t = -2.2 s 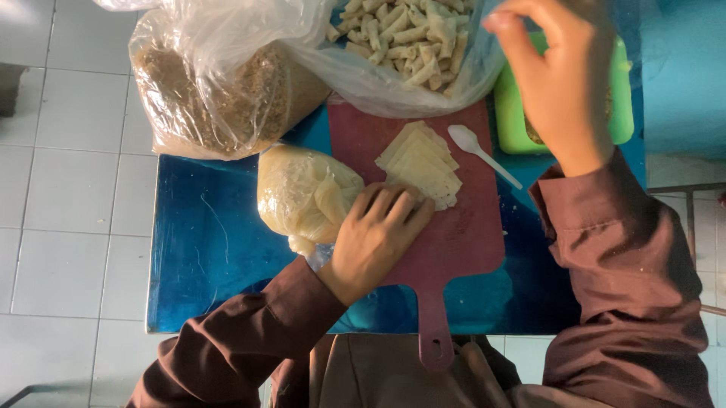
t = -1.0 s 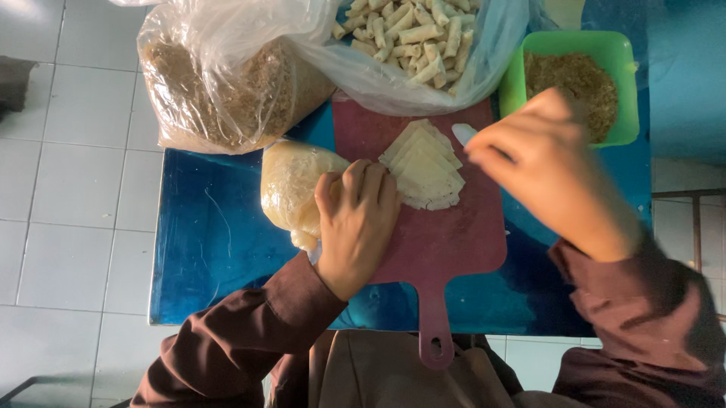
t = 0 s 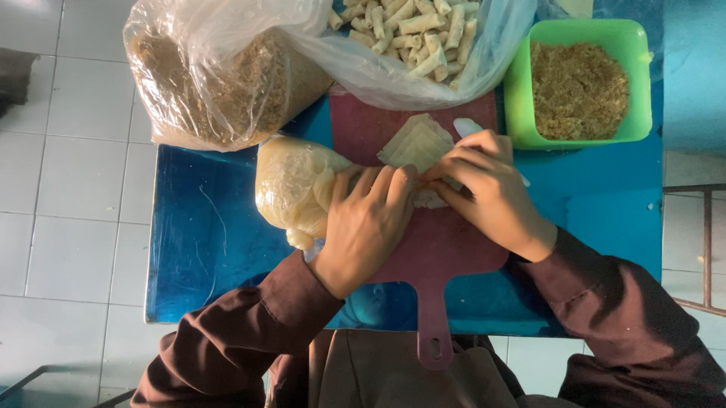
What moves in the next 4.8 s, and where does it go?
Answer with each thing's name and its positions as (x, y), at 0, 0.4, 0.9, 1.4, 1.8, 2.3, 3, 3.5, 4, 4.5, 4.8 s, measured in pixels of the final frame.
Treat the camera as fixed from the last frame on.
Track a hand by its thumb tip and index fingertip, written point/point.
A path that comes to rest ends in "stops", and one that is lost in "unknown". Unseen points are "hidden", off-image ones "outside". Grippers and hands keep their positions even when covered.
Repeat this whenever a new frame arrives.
pale square pastry wrapper: (423, 186) (428, 187) (436, 181) (437, 182) (438, 184) (430, 188) (432, 186) (425, 183) (427, 174) stops
left hand: (409, 195)/(409, 170) (412, 192)/(413, 170) (417, 198)/(426, 179) (410, 212)/(425, 188) (413, 212)/(425, 192) (406, 205)/(419, 180) (415, 205)/(422, 188) (425, 193)/(411, 178) (413, 182)/(416, 166) (413, 192)/(418, 177) (407, 188)/(417, 170)
right hand: (433, 189)/(427, 177) (447, 186)/(428, 173) (469, 179)/(465, 166) (461, 190)/(469, 180) (450, 191)/(453, 179) (438, 196)/(436, 179) (435, 209)/(432, 181) (438, 186)/(436, 176) (436, 181)/(439, 167) (439, 190)/(435, 178) (440, 181)/(438, 169)

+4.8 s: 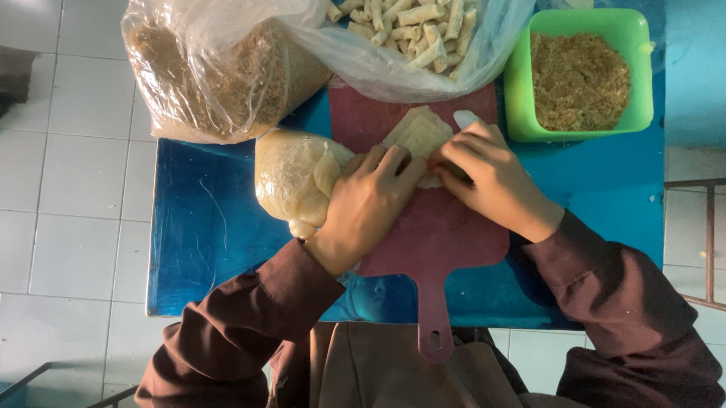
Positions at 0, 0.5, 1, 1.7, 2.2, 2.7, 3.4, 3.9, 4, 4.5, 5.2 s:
pale square pastry wrapper: (429, 165) (430, 164) (429, 153) (426, 160) (425, 155) (418, 143) hidden hidden hidden hidden hidden
pale square pastry wrapper: hidden hidden hidden hidden hidden hidden (428, 151) (428, 151) (428, 151) (428, 151) (412, 158)
left hand: (407, 183)/(417, 164) (406, 181)/(418, 158) (406, 177)/(414, 162) (409, 177)/(414, 159) (408, 180)/(413, 144) (397, 176)/(402, 152) (390, 182)/(394, 158) (390, 179)/(394, 165) (398, 171)/(394, 159) (396, 170)/(398, 154) (400, 168)/(383, 168)
right hand: (441, 175)/(438, 163) (443, 179)/(438, 167) (441, 167)/(436, 155) (440, 174)/(436, 161) (443, 170)/(436, 159) (445, 159)/(430, 141) (521, 22)/(519, 20) (538, 88)/(543, 76) (543, 86)/(547, 80) (508, 108)/(512, 104) (431, 178)/(418, 165)

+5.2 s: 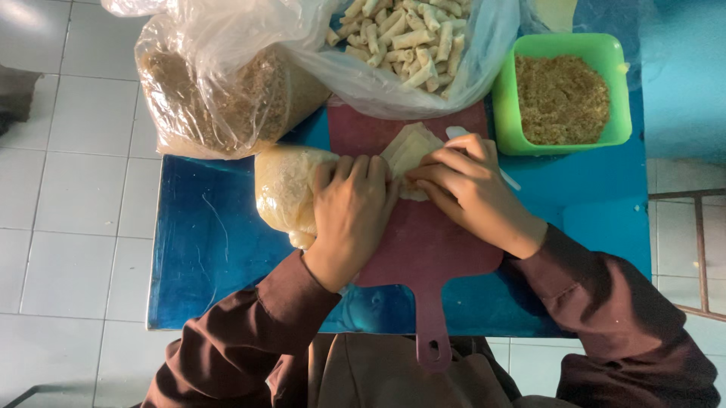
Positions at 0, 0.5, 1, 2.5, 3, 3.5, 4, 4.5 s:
pale square pastry wrapper: (407, 172) (412, 174) (426, 176) (421, 184) (417, 184) (410, 179) stops
left hand: (396, 181)/(380, 181) (401, 183)/(398, 170) (411, 182)/(405, 172) (392, 206)/(411, 186) (398, 203)/(411, 188) (405, 179)/(402, 172) (407, 175)/(402, 171) (395, 187)/(402, 176)
right hand: (426, 191)/(413, 178) (426, 186)/(422, 176) (454, 184)/(456, 175) (436, 187)/(433, 175) (434, 195)/(421, 183) (419, 191)/(418, 176) (422, 181)/(426, 172) (420, 190)/(416, 177)

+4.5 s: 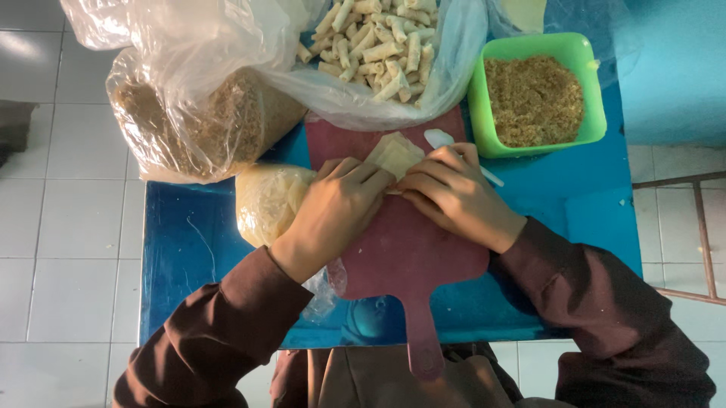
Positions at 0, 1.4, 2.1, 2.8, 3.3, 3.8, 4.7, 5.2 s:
pale square pastry wrapper: (396, 185) (403, 178) (404, 175) (400, 169) (395, 153) (424, 130) hidden hidden
left hand: (382, 195)/(388, 184) (390, 190)/(396, 175) (391, 195)/(391, 169) (377, 195)/(386, 166) (375, 189)/(380, 158) (379, 195)/(383, 183) (384, 192)/(375, 167) (380, 184)/(369, 162)
right hand: (408, 197)/(402, 184) (409, 187)/(408, 173) (414, 184)/(411, 172) (411, 176)/(410, 164) (417, 169)/(404, 151) (432, 144)/(435, 128) (513, 105)/(520, 111) (405, 183)/(398, 171)

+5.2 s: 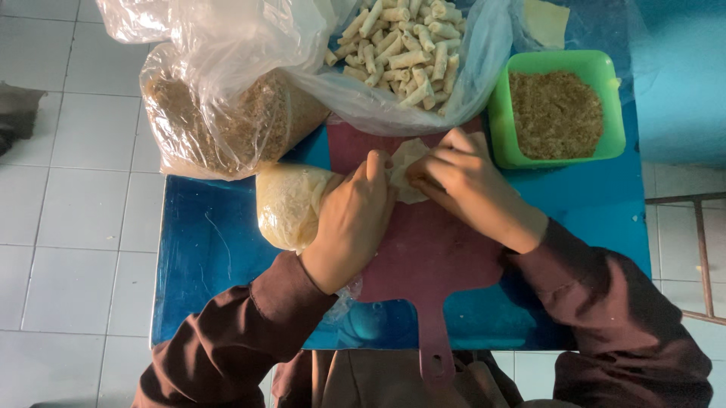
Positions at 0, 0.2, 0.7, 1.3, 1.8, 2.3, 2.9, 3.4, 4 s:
pale square pastry wrapper: (407, 170) (404, 171) (409, 172) (422, 172) (420, 174) (416, 179) (416, 179) (411, 183) (407, 188)
left hand: (393, 189)/(383, 166) (395, 187)/(383, 166) (396, 183)/(392, 166) (418, 182)/(404, 168) (394, 213)/(416, 184) (392, 216)/(416, 188) (395, 213)/(424, 189) (407, 207)/(397, 200) (402, 202)/(395, 194)
right hand: (418, 189)/(412, 177) (414, 189)/(405, 177) (422, 187)/(418, 179) (447, 184)/(457, 174) (441, 188)/(442, 171) (432, 199)/(427, 183) (434, 192)/(422, 182) (419, 207)/(419, 195) (418, 211)/(416, 200)

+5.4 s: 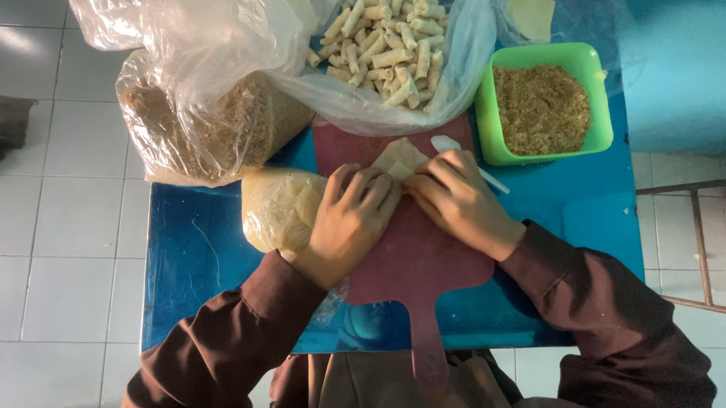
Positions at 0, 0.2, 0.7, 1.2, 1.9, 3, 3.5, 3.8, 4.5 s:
pale square pastry wrapper: (402, 180) (403, 179) (401, 181) (405, 174) (403, 169) (431, 114) hidden hidden hidden
torn pale pastry wrapper: hidden hidden hidden hidden hidden (410, 157) (408, 164) (408, 179) (406, 187)
left hand: (384, 207)/(395, 180) (383, 207)/(393, 178) (382, 201)/(393, 180) (384, 197)/(393, 171) (387, 187)/(388, 167) (396, 192)/(408, 170) (400, 198)/(409, 180) (397, 208)/(404, 194) (373, 198)/(370, 195)
right hand: (413, 196)/(408, 183) (415, 193)/(413, 182) (412, 193)/(409, 180) (416, 183)/(416, 177) (420, 179)/(412, 166) (445, 127)/(449, 102) (528, 100)/(544, 96) (513, 117)/(521, 102) (527, 114)/(528, 107)

